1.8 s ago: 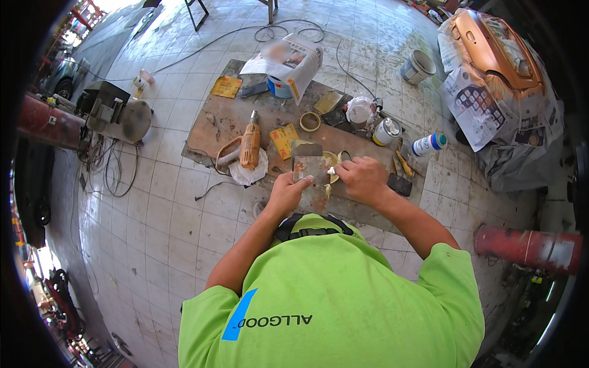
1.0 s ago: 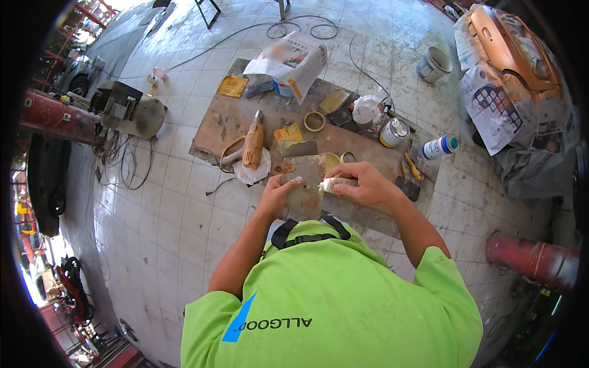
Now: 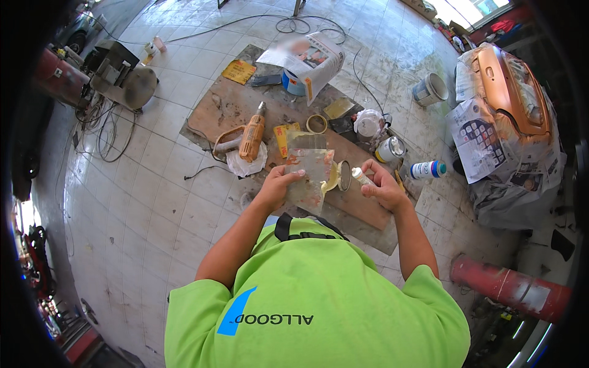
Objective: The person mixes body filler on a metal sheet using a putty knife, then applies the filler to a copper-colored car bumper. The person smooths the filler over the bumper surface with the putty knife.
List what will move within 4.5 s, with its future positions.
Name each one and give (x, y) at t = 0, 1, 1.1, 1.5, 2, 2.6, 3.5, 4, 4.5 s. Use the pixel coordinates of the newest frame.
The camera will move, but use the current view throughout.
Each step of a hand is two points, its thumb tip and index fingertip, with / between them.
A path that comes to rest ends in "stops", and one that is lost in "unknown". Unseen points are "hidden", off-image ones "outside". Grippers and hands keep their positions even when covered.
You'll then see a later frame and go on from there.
stained metal mixing sheet: (309, 178) (256, 200) (249, 205) (161, 200) (106, 163) (90, 108) (120, 25) outside outside
flat metal putty knife: (308, 143) (254, 167) (246, 170) (186, 180) (138, 162) (103, 95) (135, 20) outside outside
small white hardener tube: (364, 178) (336, 200) (340, 202) (340, 202) hidden hidden hidden hidden hidden
left hand: (302, 172)/(306, 168) (246, 202)/(252, 195) (239, 204)/(245, 195) (153, 203)/(159, 193) (101, 167)/(103, 161) (87, 110)/(89, 106) (116, 27)/(120, 25) outside outside
right hand: (363, 185)/(361, 172) (335, 203)/(340, 196) (314, 203)/(319, 197) (181, 184)/(178, 177) (148, 172)/(138, 162) (105, 106)/(94, 107) (131, 32)/(126, 26) outside outside

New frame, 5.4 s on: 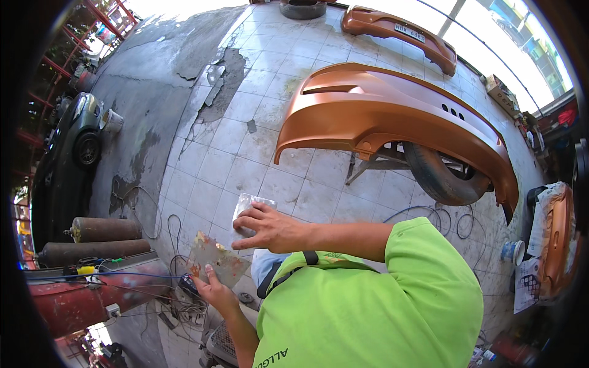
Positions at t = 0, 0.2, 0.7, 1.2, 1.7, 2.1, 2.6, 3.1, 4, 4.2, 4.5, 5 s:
stained metal mixing sheet: (216, 263) (175, 217) (177, 94) (183, 37) (223, 28) (225, 23) (196, 48) (186, 41) (185, 48) (198, 32) (189, 48) (194, 31)
flat metal putty knife: (252, 214) (228, 195) (205, 91) (193, 35) (234, 33) (201, 35) (180, 74) (169, 65) (175, 64) (177, 65) (175, 72) (172, 64)
left hand: (204, 266)/(195, 259) (163, 218)/(158, 215) (169, 95)/(171, 91) (177, 36)/(177, 35) (221, 22)/(228, 20) (225, 19)/(233, 19) (194, 45)/(202, 43) (186, 38)/(193, 36) (184, 46)/(194, 46) (198, 30)/(206, 29) (194, 40)/(200, 46) (195, 28)/(200, 28)
right hand: (256, 242)/(237, 248) (229, 218)/(213, 225) (199, 109)/(184, 97) (189, 44)/(182, 34) (226, 40)/(226, 29) (191, 44)/(194, 26) (174, 79)/(180, 62) (164, 73)/(171, 56) (170, 71)/(179, 55) (169, 72)/(179, 57) (170, 80)/(176, 60) (170, 67)/(176, 49)

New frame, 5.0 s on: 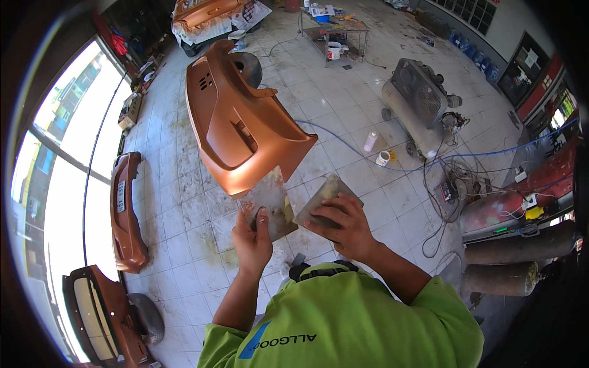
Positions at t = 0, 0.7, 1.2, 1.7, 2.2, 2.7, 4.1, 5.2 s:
stained metal mixing sheet: (268, 206) (245, 202) (261, 212) (264, 225) (266, 216) (251, 214) (283, 221) (271, 211)
flat metal putty knife: (328, 204) (300, 227) (310, 228) (324, 211) (306, 222) (311, 227) (317, 226) (305, 214)
left hand: (261, 212)/(259, 203) (235, 209)/(231, 197) (253, 216)/(251, 207) (253, 225)/(251, 214) (259, 220)/(258, 211) (243, 219)/(239, 208) (274, 229)/(269, 221) (260, 211)/(257, 200)
right hand: (331, 233)/(306, 225) (302, 256)/(285, 241) (307, 248)/(285, 244) (318, 232)/(299, 225) (305, 248)/(283, 239) (313, 251)/(291, 243) (328, 248)/(303, 245) (318, 231)/(295, 227)

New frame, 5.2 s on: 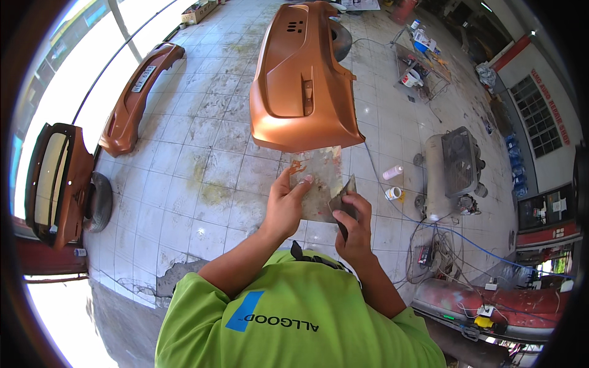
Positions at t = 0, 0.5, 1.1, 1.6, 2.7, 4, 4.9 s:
stained metal mixing sheet: (317, 182) (311, 172) (323, 179) (316, 165) (302, 167) (278, 196) (290, 180)
flat metal putty knife: (343, 204) (334, 221) (339, 210) (349, 201) (321, 218) (309, 198) (300, 197)
left hand: (307, 176)/(308, 164) (306, 176)/(304, 162) (312, 181)/(309, 172) (313, 174)/(310, 152) (297, 172)/(295, 166) (274, 195)/(274, 189) (288, 179)/(288, 174)
right hand: (341, 225)/(332, 211) (334, 238)/(319, 225) (340, 231)/(324, 210) (352, 224)/(333, 204) (325, 239)/(310, 220) (304, 208)/(297, 201) (294, 208)/(296, 200)

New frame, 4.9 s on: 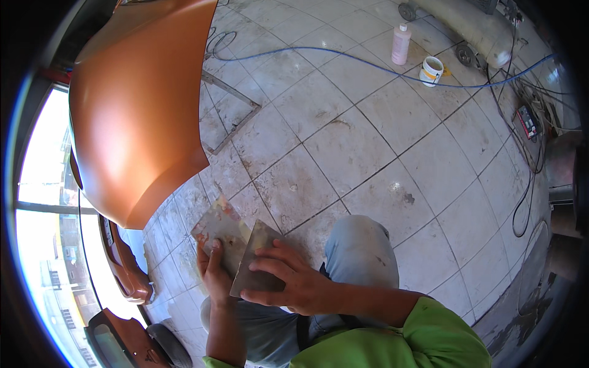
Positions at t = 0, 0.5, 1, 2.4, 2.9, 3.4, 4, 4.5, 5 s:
stained metal mixing sheet: (224, 236) (243, 230) (234, 243) (250, 231) (241, 236) (220, 238) (228, 246) (209, 241) (229, 239)
flat metal putty knife: (260, 261) (292, 230) (296, 202) (296, 227) (291, 209) (284, 233) (281, 213) (276, 245) (280, 225)
left hand: (215, 242)/(211, 229) (237, 241)/(234, 231) (221, 243)/(218, 228) (247, 241)/(240, 229) (226, 229)/(229, 214) (219, 242)/(214, 234) (217, 242)/(217, 226) (207, 247)/(202, 237) (222, 247)/(215, 234)
right hand: (273, 291)/(245, 289) (292, 265)/(266, 257) (303, 234)/(272, 228) (318, 242)/(281, 241) (315, 228)/(278, 223) (307, 249)/(267, 250) (305, 226)/(268, 228) (296, 265)/(262, 273) (297, 250)/(263, 250)

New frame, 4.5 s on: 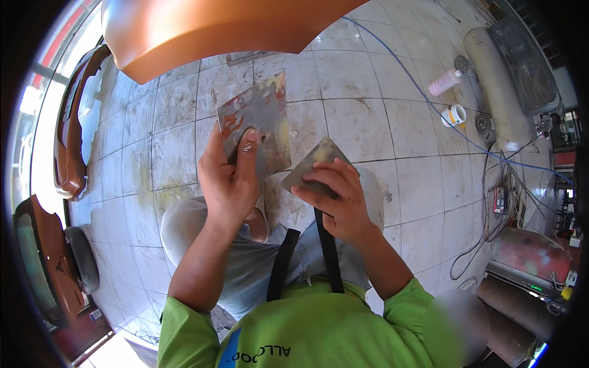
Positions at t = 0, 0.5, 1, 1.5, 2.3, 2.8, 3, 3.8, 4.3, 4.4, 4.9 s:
stained metal mixing sheet: (256, 128) (282, 138) (256, 108) (262, 103) (293, 134) (278, 132) (285, 137) (268, 136) (287, 147) (280, 141) (248, 143)
flat metal putty knife: (318, 171) (335, 152) (325, 158) (322, 158) (355, 137) (313, 166) (363, 134) (343, 137) (344, 151) (328, 162) (341, 147)
left hand: (252, 134)/(247, 120) (268, 143)/(265, 124) (249, 123)/(247, 106) (251, 115)/(249, 98) (286, 145)/(280, 125) (258, 122)/(263, 108) (272, 130)/(271, 113) (249, 131)/(249, 114) (275, 148)/(273, 131) (271, 145)/(270, 129) (231, 137)/(230, 115)
right hand: (321, 202)/(293, 194) (332, 186)/(308, 169) (326, 187)/(295, 173) (318, 192)/(298, 186) (351, 169)/(331, 144) (319, 193)/(292, 185) (363, 161)/(337, 137) (335, 171)/(323, 147) (339, 181)/(322, 158) (320, 192)/(305, 173) (324, 177)/(311, 159)

